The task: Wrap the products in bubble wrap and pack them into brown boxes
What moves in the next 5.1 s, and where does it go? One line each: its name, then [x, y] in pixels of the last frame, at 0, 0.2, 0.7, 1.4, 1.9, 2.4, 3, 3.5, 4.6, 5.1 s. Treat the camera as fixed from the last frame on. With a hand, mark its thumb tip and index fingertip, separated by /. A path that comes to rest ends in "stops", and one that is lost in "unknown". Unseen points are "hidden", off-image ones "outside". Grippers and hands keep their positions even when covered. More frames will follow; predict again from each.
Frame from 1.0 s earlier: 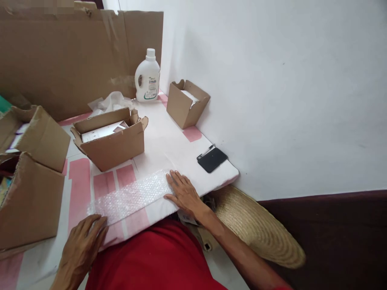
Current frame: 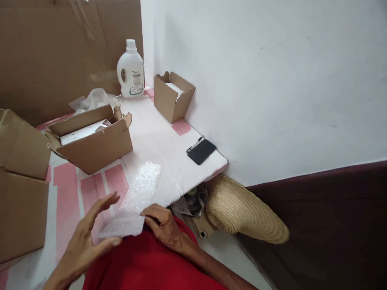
bubble wrap sheet: [130, 208] [140, 195] [142, 190] [144, 190] [149, 183] [152, 178] [147, 181] [148, 183] [87, 132] [92, 137]
brown box with white product: [92, 141] [92, 141] [92, 141] [92, 141] [92, 141] [92, 141] [92, 141] [92, 141] [92, 149] [99, 149]
left hand: [120, 234]/[117, 199] [129, 215]/[126, 191] [131, 205]/[128, 194] [128, 217]/[139, 211] [144, 172]/[145, 169] [150, 192]/[152, 176] [149, 194]/[150, 178] [145, 182]/[147, 169] [88, 165]/[87, 151] [82, 141]/[83, 135]
right hand: [144, 218]/[140, 219] [150, 209]/[148, 212] [155, 207]/[155, 211] [157, 195]/[147, 190] [157, 194]/[156, 185] [160, 187]/[160, 177] [143, 194]/[149, 170] [144, 196]/[149, 172] [86, 132]/[84, 131] [92, 141]/[87, 132]

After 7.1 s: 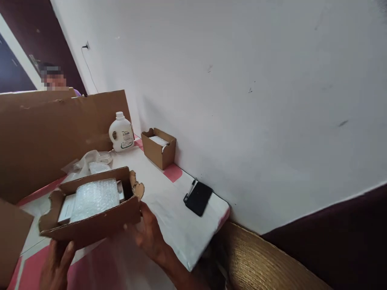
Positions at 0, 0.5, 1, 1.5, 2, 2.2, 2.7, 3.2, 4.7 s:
bubble wrap sheet: [96, 199] [184, 160] [182, 155] [176, 151] stops
brown box with white product: [91, 212] [185, 171] [182, 165] [177, 161] [176, 159] [176, 160] [177, 157] [176, 158] [164, 170]
brown box with snack packets: [12, 242] hidden hidden hidden hidden hidden hidden hidden outside
left hand: [68, 236]/[66, 222] [164, 163]/[164, 156] [169, 165]/[164, 158] [169, 170]/[157, 159] unknown

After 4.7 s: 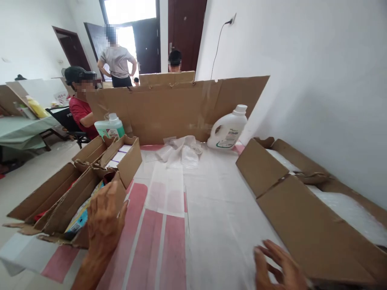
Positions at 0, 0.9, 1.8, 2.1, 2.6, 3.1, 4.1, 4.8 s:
brown box with snack packets: [88, 209] hidden [179, 197] [175, 204] [179, 212] stops
bubble wrap sheet: [183, 148] [184, 148] [234, 134] [306, 194] outside [167, 278] outside [174, 276]

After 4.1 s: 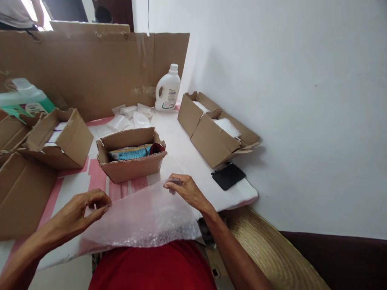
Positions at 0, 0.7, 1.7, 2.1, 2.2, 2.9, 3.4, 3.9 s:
bubble wrap sheet: [145, 217] [148, 209] [146, 201] [137, 204] [137, 205] [140, 207] [143, 220] [139, 205]
left hand: [110, 208]/[108, 212] [127, 196]/[131, 186] [111, 221]/[109, 201] [116, 217]/[108, 199] [119, 215]/[112, 196] [109, 242]/[108, 211] [89, 246]/[106, 228] [101, 224]/[96, 224]
right hand: [164, 186]/[167, 192] [164, 175]/[167, 167] [104, 231]/[111, 196] [161, 190]/[169, 172] [160, 191]/[168, 173] [176, 226]/[173, 189] [189, 220]/[180, 205] [184, 197]/[185, 203]

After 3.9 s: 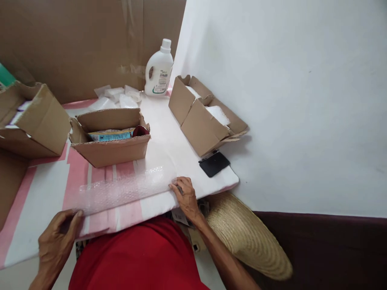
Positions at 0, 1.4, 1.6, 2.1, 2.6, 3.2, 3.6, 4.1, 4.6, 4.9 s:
bubble wrap sheet: [124, 193] [124, 192] [123, 190] [125, 189] [147, 182] [145, 186] [143, 188] [162, 172] [160, 174] [158, 175]
left hand: [81, 215]/[77, 215] [121, 212]/[126, 195] [124, 211]/[127, 193] [126, 210]/[127, 193] [146, 210]/[148, 191] [123, 223]/[125, 205] [115, 220]/[123, 215] [162, 186]/[167, 187] [146, 203]/[156, 195] [146, 204]/[157, 196]
right hand: [171, 184]/[172, 189] [123, 208]/[131, 181] [152, 194]/[160, 173] [158, 191]/[158, 193] [176, 176]/[173, 178] [149, 203]/[148, 196] [140, 214]/[144, 196] [154, 203]/[150, 203] [158, 201]/[155, 203] [159, 203]/[158, 198]

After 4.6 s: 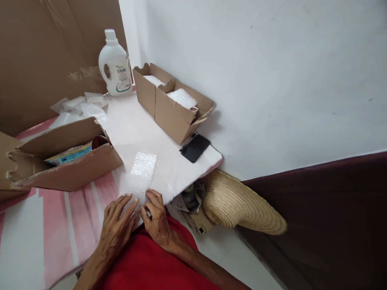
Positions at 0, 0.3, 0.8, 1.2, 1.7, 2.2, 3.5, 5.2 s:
brown box with snack packets: [68, 156] [68, 156] [68, 156] [68, 156] [68, 156] [68, 156] [68, 156] [60, 178]
bubble wrap sheet: [139, 179] [138, 180] [138, 183] [140, 184] [141, 181] [140, 187] [25, 140] [62, 167]
left hand: [130, 214]/[138, 203] [132, 215]/[141, 203] [125, 213]/[137, 203] [133, 197]/[138, 188] [142, 201]/[148, 189] [146, 205]/[147, 192] [15, 150]/outside unknown
right hand: [144, 208]/[140, 210] [145, 208]/[142, 204] [153, 198]/[147, 184] [152, 202]/[149, 203] [153, 188]/[150, 191] [133, 195]/[132, 177] [32, 137]/[52, 126] [104, 176]/[113, 153]

